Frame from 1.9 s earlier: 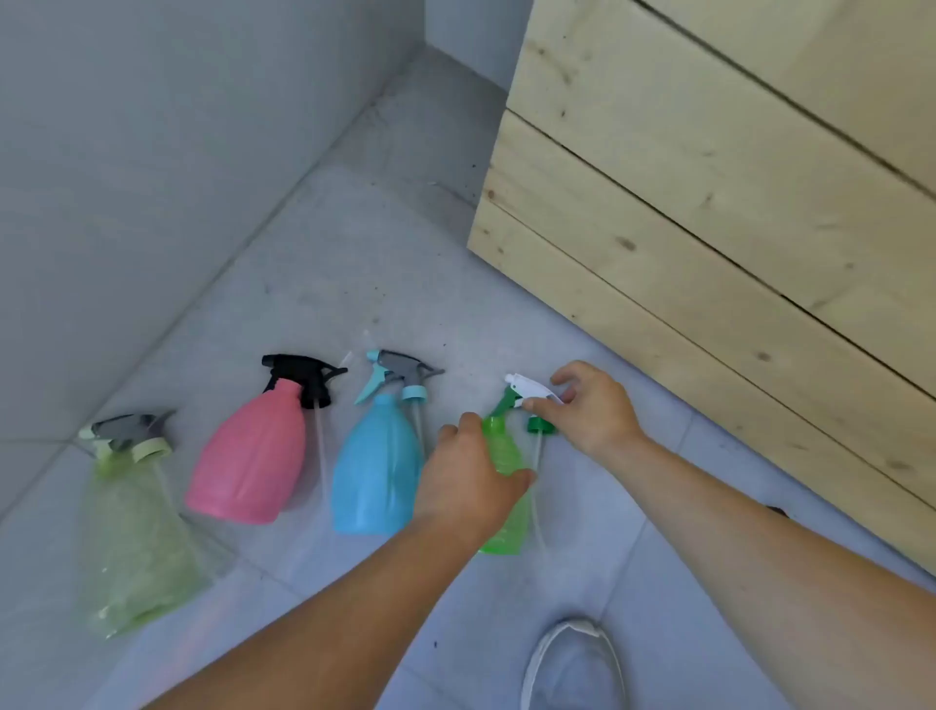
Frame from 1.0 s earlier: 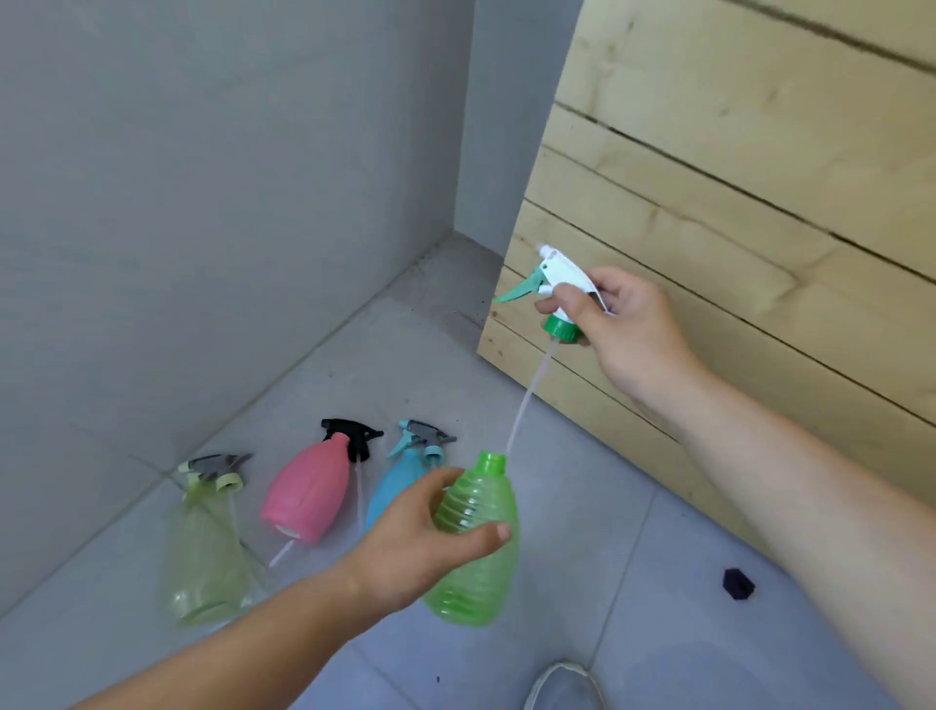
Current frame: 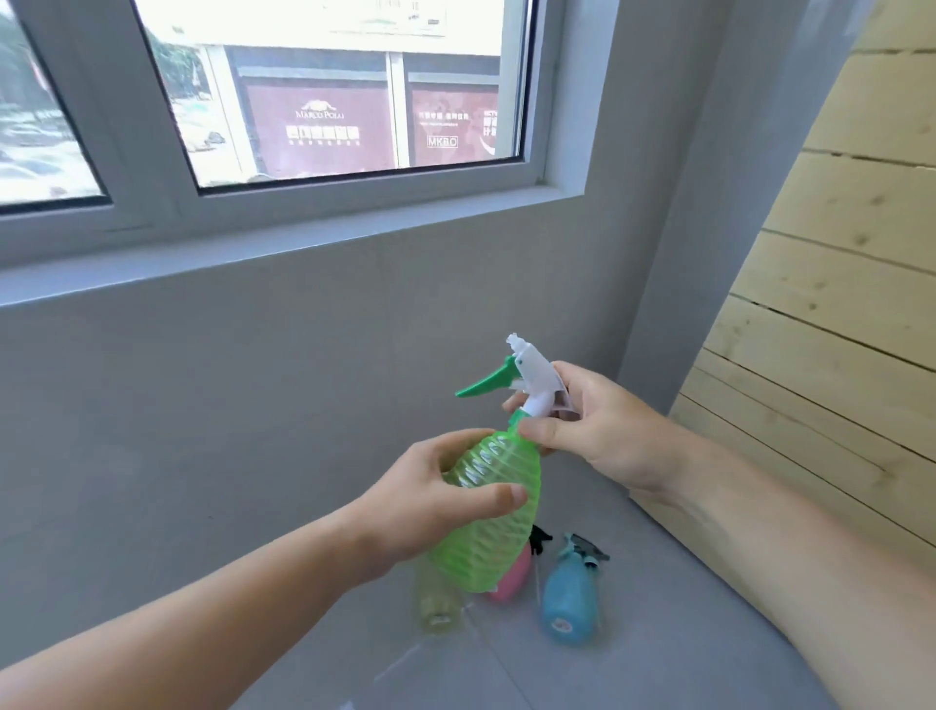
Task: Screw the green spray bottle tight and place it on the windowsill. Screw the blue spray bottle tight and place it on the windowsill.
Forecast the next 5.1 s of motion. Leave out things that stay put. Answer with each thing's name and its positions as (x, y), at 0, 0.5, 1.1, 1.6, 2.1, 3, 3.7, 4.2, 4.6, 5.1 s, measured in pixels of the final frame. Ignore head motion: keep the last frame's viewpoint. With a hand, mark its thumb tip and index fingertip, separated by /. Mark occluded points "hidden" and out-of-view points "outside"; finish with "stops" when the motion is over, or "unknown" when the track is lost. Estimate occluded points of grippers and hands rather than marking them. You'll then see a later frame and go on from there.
green ribbed bottle: (488, 509) (515, 522) (502, 534) (504, 523) (525, 480) (514, 166) stops
white and green spray head: (532, 376) (553, 373) (549, 394) (548, 383) (563, 347) (513, 63) (515, 72) hidden hidden hidden
left hand: (519, 495)/(523, 452) (548, 494)/(549, 467) (541, 511)/(545, 483) (547, 507)/(533, 487) (550, 464)/(532, 414) (514, 146)/(500, 142) (517, 133)/(479, 134) (564, 425)/(553, 422) (593, 569)/(560, 556) (603, 594)/(563, 582)
right hand: (518, 422)/(512, 400) (522, 396)/(531, 406) (528, 436)/(524, 426) (532, 432)/(528, 428) (547, 398)/(547, 378) (525, 159)/(524, 136) (536, 154)/(556, 127) (588, 438)/(591, 443) (579, 530)/(592, 535) (582, 557)/(596, 558)

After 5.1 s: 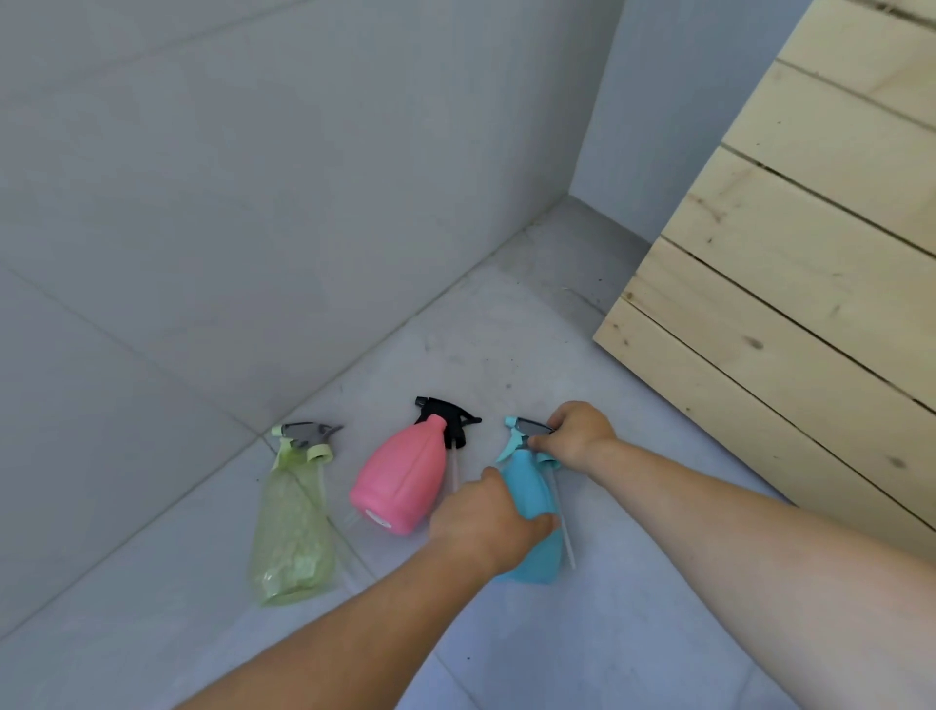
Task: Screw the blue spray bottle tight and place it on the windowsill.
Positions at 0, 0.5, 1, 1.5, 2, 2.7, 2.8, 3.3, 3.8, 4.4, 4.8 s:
blue bottle: (531, 515) (542, 542) (446, 538) hidden hidden hidden hidden hidden hidden hidden hidden
gray and blue spray head: (529, 435) (571, 428) outside hidden hidden hidden hidden hidden hidden hidden hidden
left hand: (556, 515)/(497, 491) (573, 549)/(521, 515) (471, 667)/(428, 471) unknown
right hand: (526, 442)/(546, 440) (567, 444)/(578, 437) outside unknown

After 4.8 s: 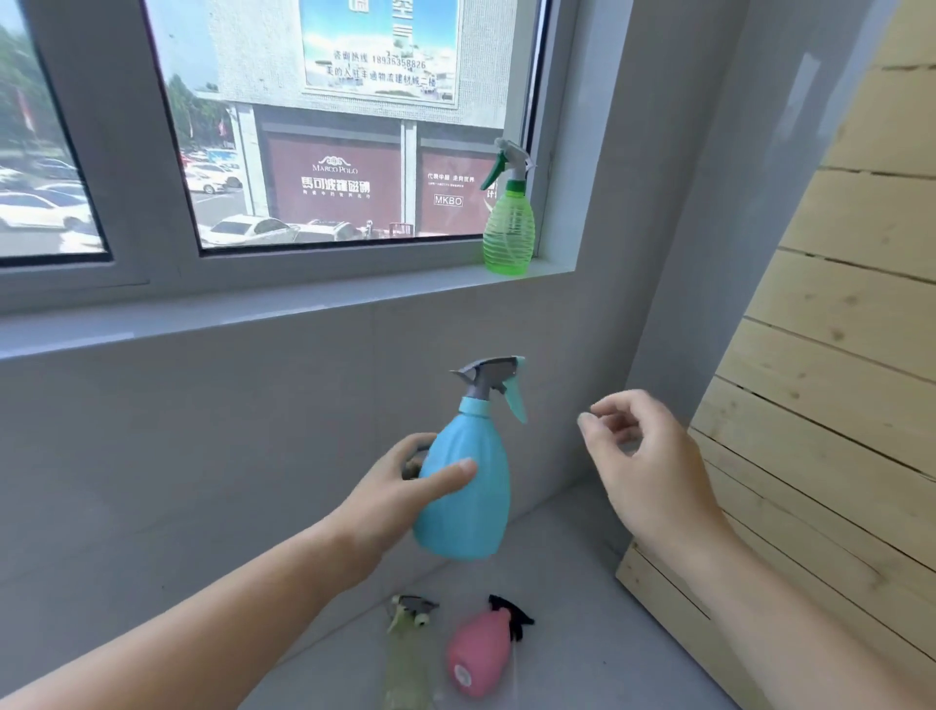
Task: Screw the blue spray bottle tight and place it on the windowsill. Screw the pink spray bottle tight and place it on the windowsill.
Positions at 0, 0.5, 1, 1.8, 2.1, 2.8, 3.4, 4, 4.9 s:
blue bottle: (464, 485) (510, 448) (484, 378) (439, 228) (440, 226) (450, 238) stops
gray and blue spray head: (493, 376) (527, 330) (470, 257) (434, 146) (436, 147) (443, 153) stops
pink bottle: (480, 651) (480, 651) (480, 651) (480, 651) (480, 651) (480, 651) (480, 651) (484, 646) (494, 619)
black spray head: (510, 613) (510, 613) (510, 613) (510, 613) (510, 613) (510, 613) (510, 613) (506, 609) (566, 499)
left hand: (477, 471)/(465, 445) (501, 443)/(492, 409) (483, 376)/(487, 355) (444, 220)/(428, 218) (450, 219)/(423, 216) (464, 317)/(448, 310) (499, 627)/(471, 603) (497, 636)/(471, 631) (510, 615)/(490, 591)
right hand: (580, 416)/(587, 412) (539, 420)/(517, 407) (518, 381)/(514, 349) (458, 225)/(460, 204) (461, 221)/(468, 207) (526, 374)/(529, 381) (532, 605)/(535, 607) (501, 606)/(520, 605) (566, 503)/(570, 503)

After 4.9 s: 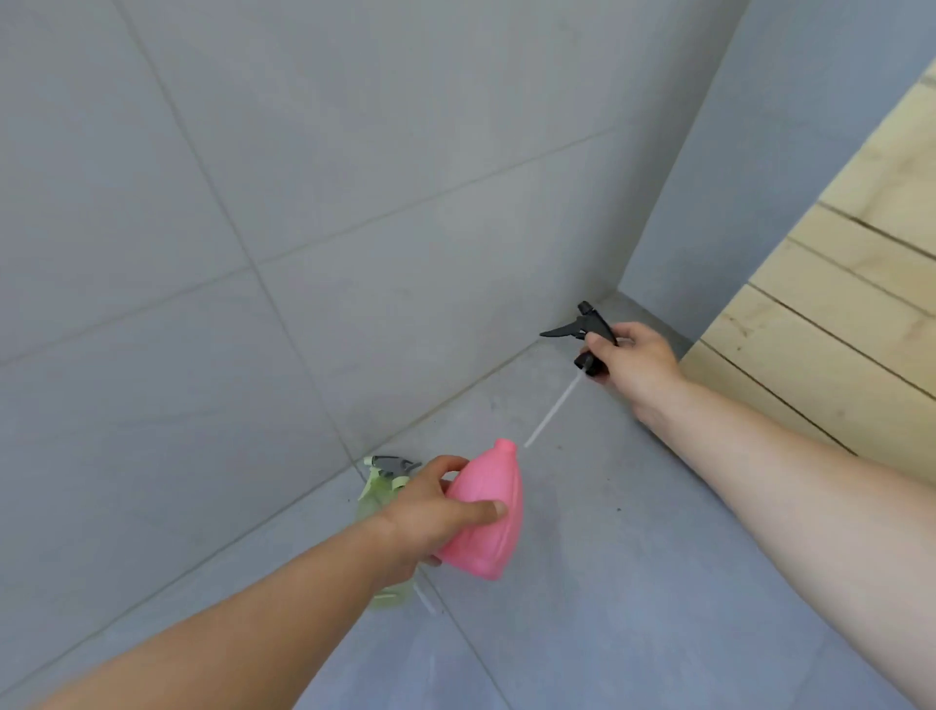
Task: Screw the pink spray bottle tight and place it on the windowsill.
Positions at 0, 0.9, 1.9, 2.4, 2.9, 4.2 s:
black spray head: (588, 332) hidden (657, 210) (586, 235) (599, 221) (588, 188)

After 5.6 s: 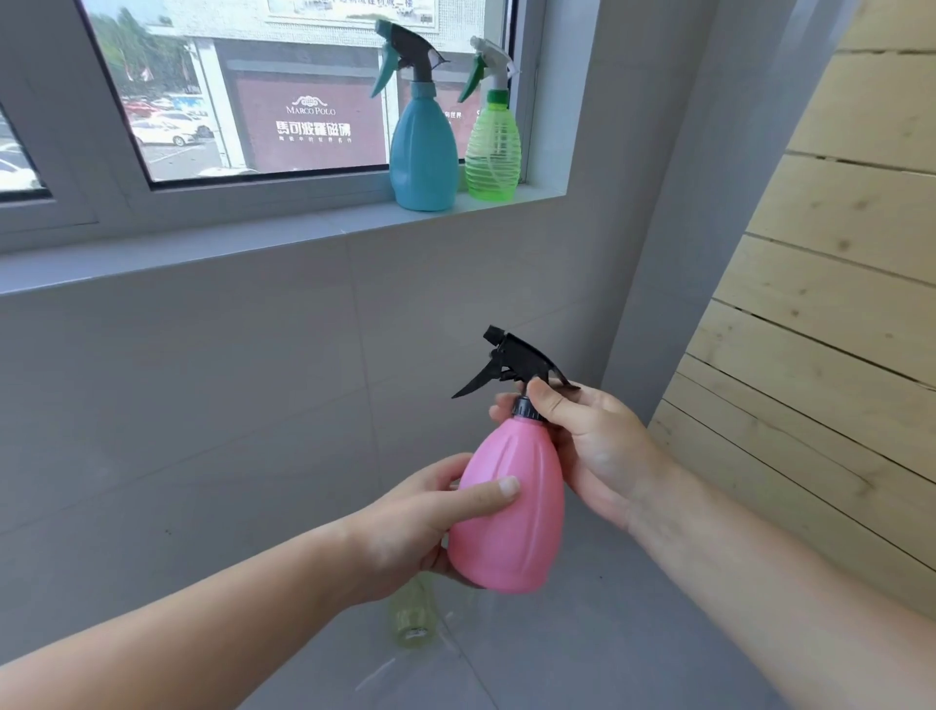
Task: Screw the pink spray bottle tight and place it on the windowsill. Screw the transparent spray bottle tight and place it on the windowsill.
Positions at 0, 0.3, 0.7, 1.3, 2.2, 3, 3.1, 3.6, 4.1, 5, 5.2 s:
pink bottle: (509, 505) (487, 480) (426, 313) (336, 168) stops
black spray head: (519, 362) (516, 340) (406, 173) (306, 35) (312, 47) stops
transparent yellowish bottle: (412, 612) (412, 612) (412, 612) (412, 612) (412, 612) (412, 612) (412, 612) (412, 612) (392, 514) (460, 485) (464, 511)
gray and pale green spray head: hidden (420, 540) (420, 540) (420, 540) (420, 540) (420, 540) (420, 540) (420, 540) (419, 543) (568, 341) (558, 338)
left hand: (517, 485)/(520, 471) (504, 471)/(494, 439) (423, 295)/(423, 280) (314, 163)/(314, 136) (324, 175)/(323, 170) (415, 402)/(389, 402) (412, 456)/(384, 457) (428, 564)/(387, 572) (408, 601)/(394, 615) (478, 578)/(466, 540) (486, 566)/(471, 523)
right hand: (526, 383)/(519, 383) (527, 371)/(511, 384) (451, 294)/(447, 262) (339, 146)/(353, 118) (342, 156)/(362, 125) (452, 406)/(459, 404) (458, 459)/(466, 455) (422, 530)/(438, 527) (414, 544)/(434, 539) (561, 349)/(560, 347) (551, 351)/(549, 349)

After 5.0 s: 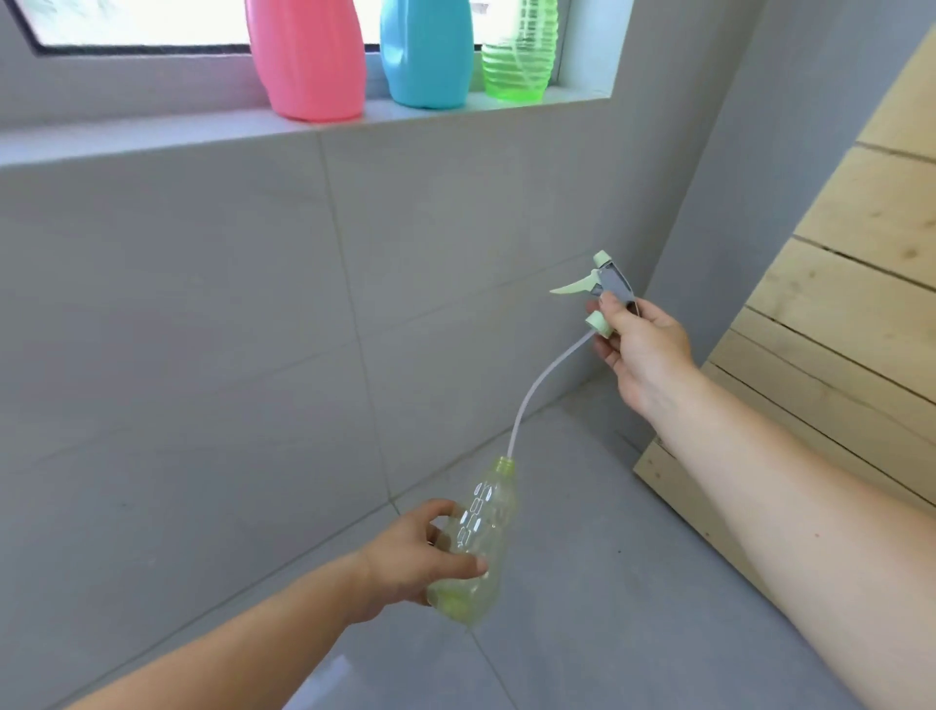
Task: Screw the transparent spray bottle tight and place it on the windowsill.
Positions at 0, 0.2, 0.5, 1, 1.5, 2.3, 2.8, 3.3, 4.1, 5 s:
transparent yellowish bottle: (475, 546) (483, 534) (490, 490) (455, 585) (434, 604) (464, 536) (471, 538) (475, 504) (396, 312) outside
gray and pale green spray head: (608, 285) (604, 280) (599, 299) (605, 364) (601, 361) (605, 326) (601, 348) (610, 314) outside outside
left hand: (489, 575)/(475, 523) (500, 567)/(483, 509) (496, 517)/(501, 449) (460, 577)/(489, 521) (426, 567)/(477, 568) (451, 504)/(494, 486) (474, 507)/(497, 462) (487, 515)/(486, 434) (386, 312)/(389, 265) outside
right hand: (600, 296)/(599, 293) (590, 297)/(589, 295) (564, 337)/(566, 318) (558, 397)/(549, 381) (578, 442)/(535, 393) (549, 350)/(546, 350) (543, 365)/(554, 373) (554, 370)/(553, 346) (441, 314)/(433, 267) outside

